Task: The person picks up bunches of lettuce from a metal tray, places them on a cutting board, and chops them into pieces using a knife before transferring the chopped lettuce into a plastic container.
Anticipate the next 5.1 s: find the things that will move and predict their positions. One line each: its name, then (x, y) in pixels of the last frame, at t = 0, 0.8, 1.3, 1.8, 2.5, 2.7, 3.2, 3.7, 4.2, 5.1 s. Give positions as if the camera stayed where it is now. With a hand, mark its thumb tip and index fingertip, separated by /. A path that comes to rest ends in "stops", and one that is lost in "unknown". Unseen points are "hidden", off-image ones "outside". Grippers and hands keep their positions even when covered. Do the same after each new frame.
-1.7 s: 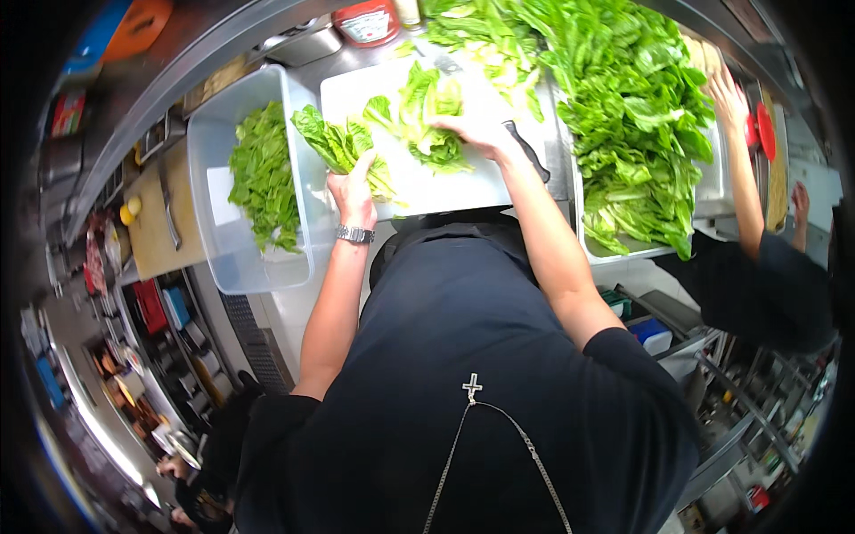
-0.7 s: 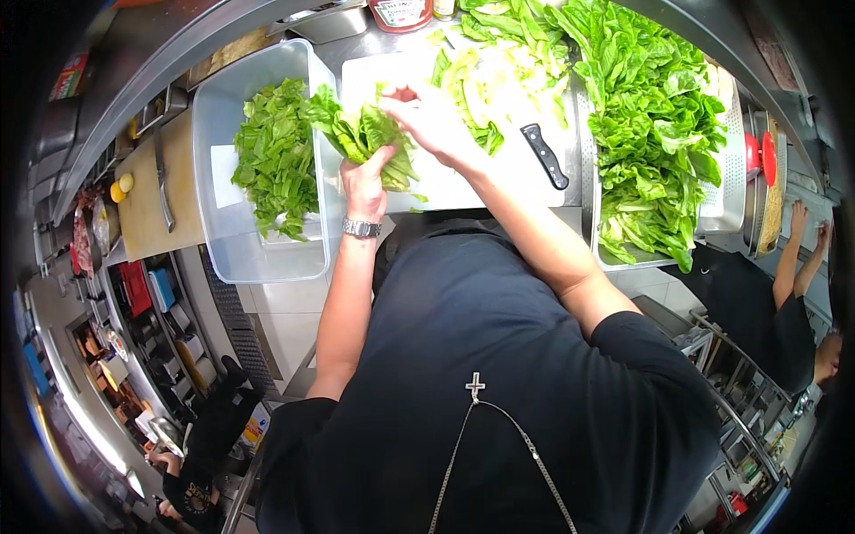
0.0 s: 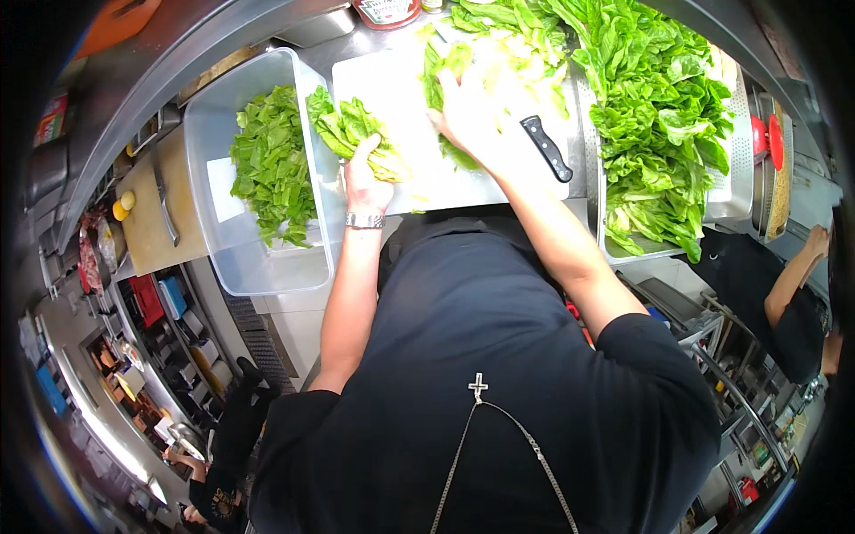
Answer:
bunch of lettuce leaves: (355, 135) (369, 129) (363, 140) (375, 133) (380, 130) (368, 130) (381, 158) (363, 150) (356, 157) (391, 148)
loose lettuce leaves: (461, 104) (458, 104) (469, 151) (469, 151) (469, 151) (469, 151) (469, 151) (441, 155) (491, 122) hidden
left hand: (373, 140)/(375, 128) (389, 138)/(397, 123) (359, 150)/(388, 127) (391, 155)/(399, 131) (401, 137)/(402, 119) (402, 148)/(413, 130) (409, 170)/(409, 150) (392, 159)/(395, 143) (377, 168)/(383, 152) (409, 155)/(418, 139)
right hand: (440, 97)/(453, 72) (433, 109)/(442, 88) (479, 106)/(477, 99) (422, 175)/(413, 160) (434, 122)/(447, 102) (410, 164)/(409, 137) (458, 178)/(460, 161) (448, 141)/(437, 121) (505, 103)/(503, 73) (428, 160)/(434, 149)

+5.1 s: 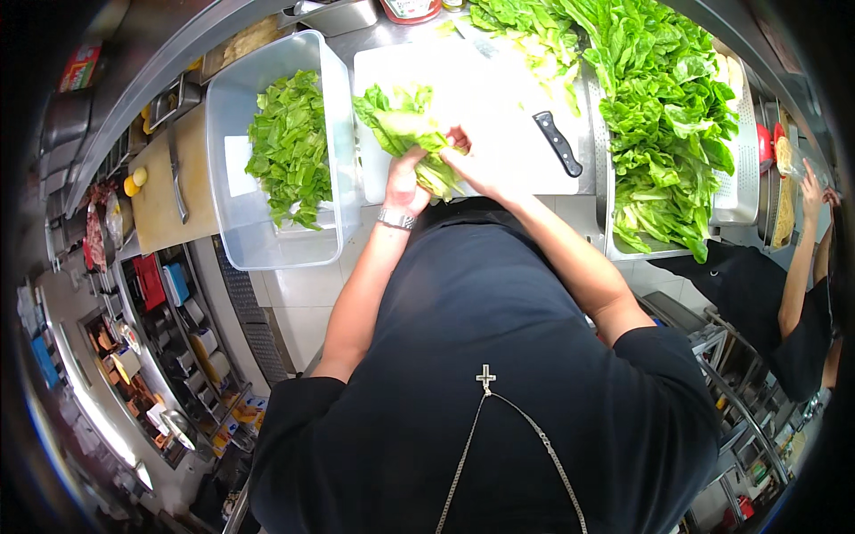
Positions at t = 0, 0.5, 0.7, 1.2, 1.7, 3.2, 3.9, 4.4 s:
black-handled knife: (521, 99) (521, 99) (521, 99) (521, 99) (521, 99) (511, 114) (537, 116) (486, 136)
bunch of lettuce leaves: (407, 133) (435, 114) (439, 101) (439, 106) (445, 112) (441, 122) (443, 124) (449, 129)
left hand: (425, 141)/(435, 127) (418, 118)/(451, 105) (441, 119)/(461, 111) (470, 128)/(456, 84) (470, 121)/(465, 112) (467, 123)/(464, 110) (458, 133)/(447, 111) (450, 130)/(446, 118)
right hand: (443, 146)/(450, 137) (437, 169)/(461, 116) (453, 154)/(466, 106) (473, 103)/(467, 77) (487, 106)/(467, 76) (524, 134)/(520, 108) (545, 147)/(551, 117) (529, 209)/(516, 167)

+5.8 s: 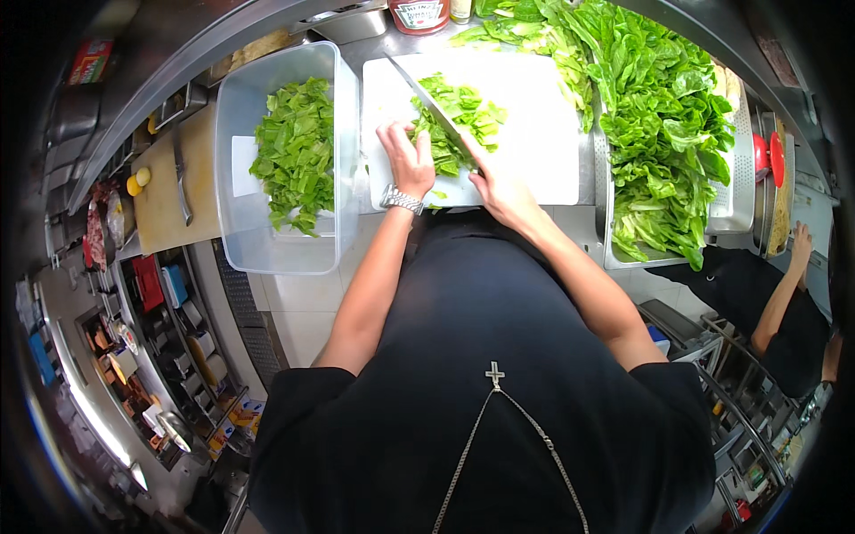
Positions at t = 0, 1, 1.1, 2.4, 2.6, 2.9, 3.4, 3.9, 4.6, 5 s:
black-handled knife: (448, 125) (515, 138) (530, 136) (539, 112) stops
bunch of lettuce leaves: (454, 123) (453, 125) (453, 125) (342, 108) (266, 130) (298, 147) hidden hidden hidden hidden
left hand: (422, 135)/(409, 128) (409, 161)/(391, 149) (412, 159)/(389, 146) (386, 121)/(333, 72) (290, 161)/(231, 132) (315, 185)/(276, 155) (312, 192)/(292, 177) (417, 198)/(405, 174) (449, 89)/(458, 68) (504, 95)/(511, 71)
right hand: (474, 176)/(472, 136) (510, 167)/(516, 148) (520, 161)/(527, 142) (324, 87)/(324, 76) (280, 74)/(280, 53) (406, 120)/(404, 97) (448, 154)/(439, 147) (438, 108)/(434, 90) (639, 238)/(657, 202) (645, 232)/(653, 206)

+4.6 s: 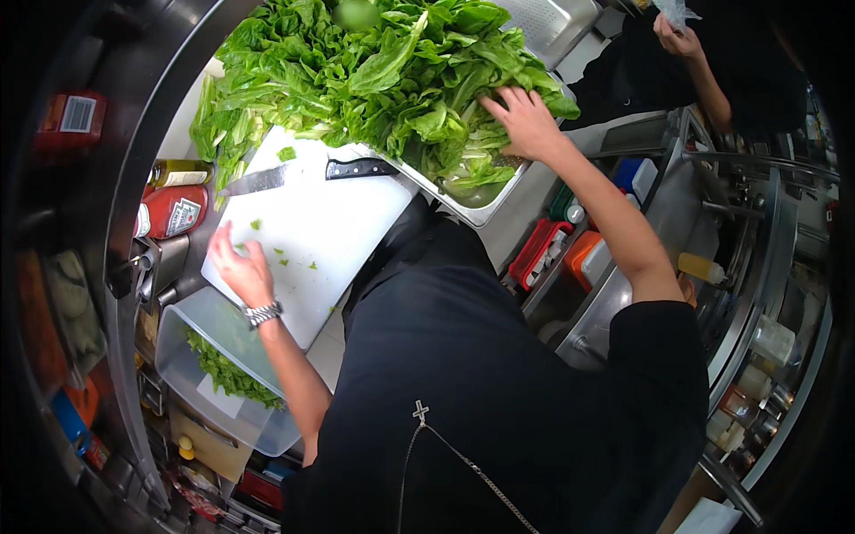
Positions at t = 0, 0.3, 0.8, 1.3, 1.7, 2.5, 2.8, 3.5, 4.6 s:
bunch of lettuce leaves: (501, 131) (497, 117) (507, 105) (537, 50) (436, 98) (278, 246) (280, 243) (282, 244) (267, 260)
left hand: (245, 240)/(232, 222) (260, 221)/(241, 203) (312, 243)/(307, 229) (342, 237)/(339, 223) (332, 239)/(406, 213) (276, 257)/(277, 241) (271, 268)/(272, 262) (270, 268)/(246, 279) (254, 284)/(248, 274)
right hand: (507, 144)/(486, 100) (510, 128)/(493, 101) (509, 108)/(491, 93) (523, 66)/(521, 34) (399, 135)/(387, 77) (325, 229)/(292, 225) (311, 215)/(300, 193) (292, 226)/(289, 193) (290, 197)/(291, 202)

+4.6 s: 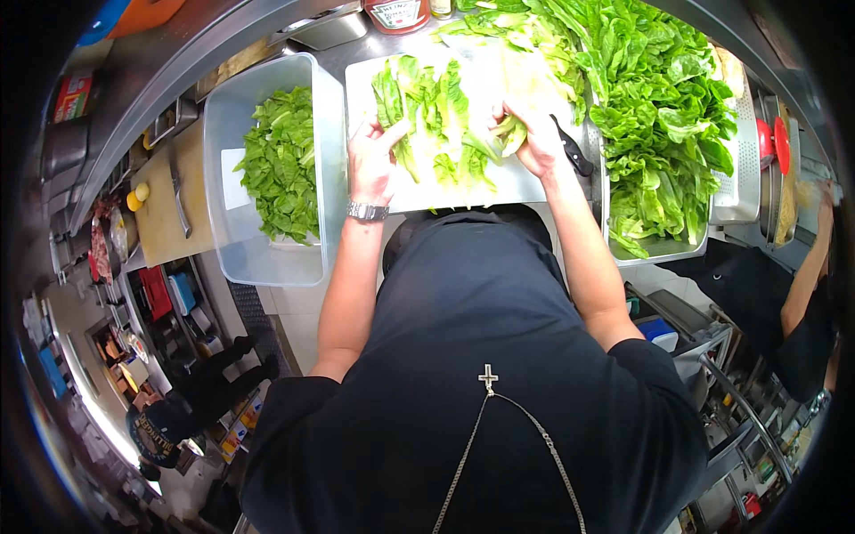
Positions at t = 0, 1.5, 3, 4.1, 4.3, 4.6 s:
bunch of lettuce leaves: (434, 120) (413, 143) (431, 117) (374, 185) (383, 173) (373, 158)
left hand: (402, 123)/(401, 111) (434, 168)/(447, 154) (456, 143)/(462, 115) (400, 189)/(399, 173) (418, 171)/(421, 159) (405, 158)/(408, 155)
right hand: (508, 103)/(500, 106) (431, 183)/(435, 152) (501, 84)/(503, 69) (455, 151)/(458, 134) (477, 146)/(484, 137) (430, 139)/(443, 123)

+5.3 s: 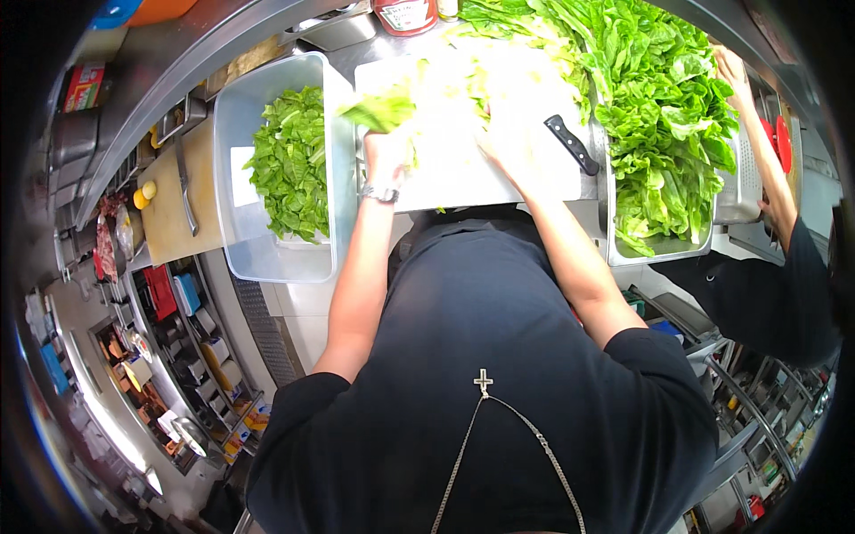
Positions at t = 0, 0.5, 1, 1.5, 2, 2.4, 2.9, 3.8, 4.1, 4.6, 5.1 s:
bunch of lettuce leaves: (387, 117) (401, 129) (419, 128) (431, 132) (430, 104) (420, 101) (448, 146) (545, 93) (537, 99) (511, 91) (450, 130)
left hand: (408, 125)/(405, 123) (429, 141)/(425, 135) (441, 128)/(440, 116) (454, 135)/(465, 127) (438, 117)/(457, 105) (441, 110)/(464, 102) (460, 174)/(462, 151) (463, 103)/(441, 77) (469, 109)/(465, 99) (394, 116)/(384, 99) (491, 147)/(485, 113)
right hand: (478, 129)/(496, 104) (472, 124)/(493, 109) (453, 134)/(464, 123) (463, 151)/(467, 141) (444, 148)/(468, 90) (438, 143)/(456, 105) (467, 176)/(467, 153) (531, 118)/(521, 116) (520, 130)/(510, 125) (506, 132)/(508, 129) (486, 123)/(484, 107)

